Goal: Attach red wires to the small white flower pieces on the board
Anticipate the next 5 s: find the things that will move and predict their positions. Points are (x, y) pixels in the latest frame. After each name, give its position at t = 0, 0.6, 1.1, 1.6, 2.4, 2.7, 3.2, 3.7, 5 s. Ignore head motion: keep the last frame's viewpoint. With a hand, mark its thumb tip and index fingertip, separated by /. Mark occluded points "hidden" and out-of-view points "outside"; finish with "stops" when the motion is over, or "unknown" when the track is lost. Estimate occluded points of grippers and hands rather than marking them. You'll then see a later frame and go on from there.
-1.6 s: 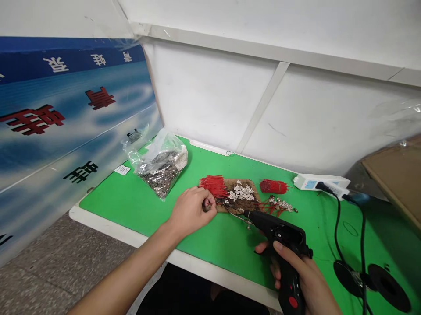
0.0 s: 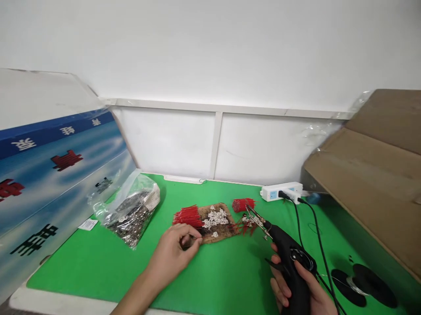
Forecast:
left hand: (200, 239)/(200, 242) (214, 224)/(213, 223) (212, 208)/(210, 204) (214, 205)/(212, 205) (199, 233)/(202, 237) (203, 233)/(209, 234) (206, 227)/(204, 229) (203, 236)/(204, 236) (203, 234)/(203, 233)

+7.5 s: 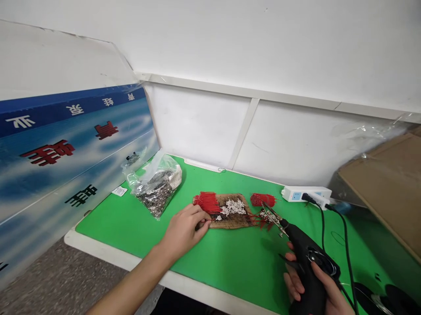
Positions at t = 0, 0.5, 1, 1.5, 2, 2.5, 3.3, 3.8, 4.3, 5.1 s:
black soldering gun: (308, 257) (275, 253) (272, 253) (272, 253) (272, 252) (271, 252) (272, 252) (272, 251) (287, 256) (303, 258)
right hand: (310, 262)/(290, 247) (266, 253)/(252, 264) (264, 253)/(251, 265) (264, 254)/(254, 268) (263, 254)/(257, 274) (263, 252)/(260, 275) (264, 254)/(253, 265) (264, 251)/(253, 264) (282, 257)/(264, 248) (304, 260)/(285, 248)

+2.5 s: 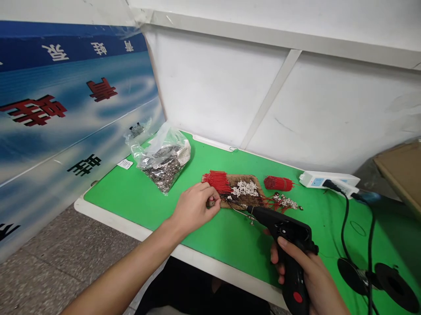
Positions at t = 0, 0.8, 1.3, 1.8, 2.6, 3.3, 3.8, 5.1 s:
black soldering gun: (287, 236) (287, 236) (287, 235) (305, 242) (322, 245) (334, 252) (331, 248) (324, 245)
left hand: (217, 201)/(216, 202) (217, 201)/(216, 203) (217, 201)/(216, 203) (217, 201)/(216, 203) (219, 200)/(218, 203) (270, 201)/(269, 199) (235, 173)/(235, 175) (236, 187)/(236, 187)
right hand: (278, 236)/(271, 255) (279, 237)/(262, 244) (279, 235)/(263, 244) (301, 243)/(277, 230) (324, 247)/(300, 233) (345, 251)/(316, 234) (334, 248)/(308, 232) (329, 248)/(303, 232)

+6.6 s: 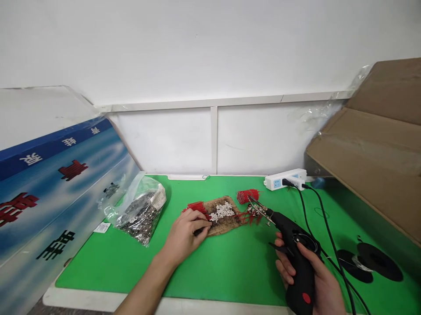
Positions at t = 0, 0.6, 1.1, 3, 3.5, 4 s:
left hand: (208, 226)/(213, 226) (195, 214)/(195, 208) (191, 213)/(192, 215) (195, 235)/(199, 238) stops

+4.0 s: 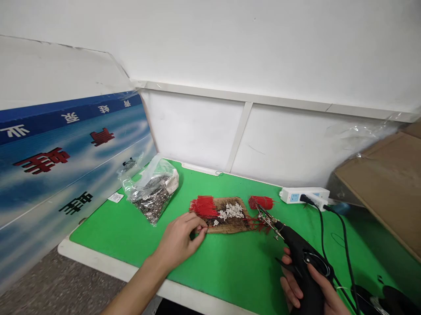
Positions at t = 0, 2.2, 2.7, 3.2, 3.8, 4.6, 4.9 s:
black soldering gun: (305, 260) hidden (272, 257) (269, 257) stops

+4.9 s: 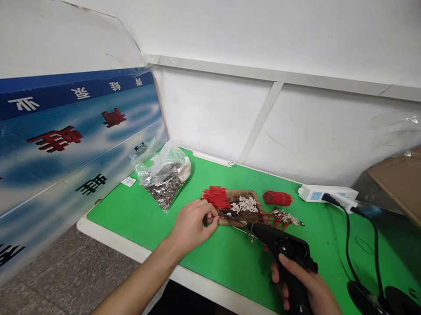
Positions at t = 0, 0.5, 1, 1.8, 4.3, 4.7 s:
black soldering gun: (287, 253) (288, 253) (288, 253) hidden (346, 282) (346, 280)
right hand: (279, 254)/(272, 277) (279, 253)/(269, 262) (278, 252)/(264, 250) unknown

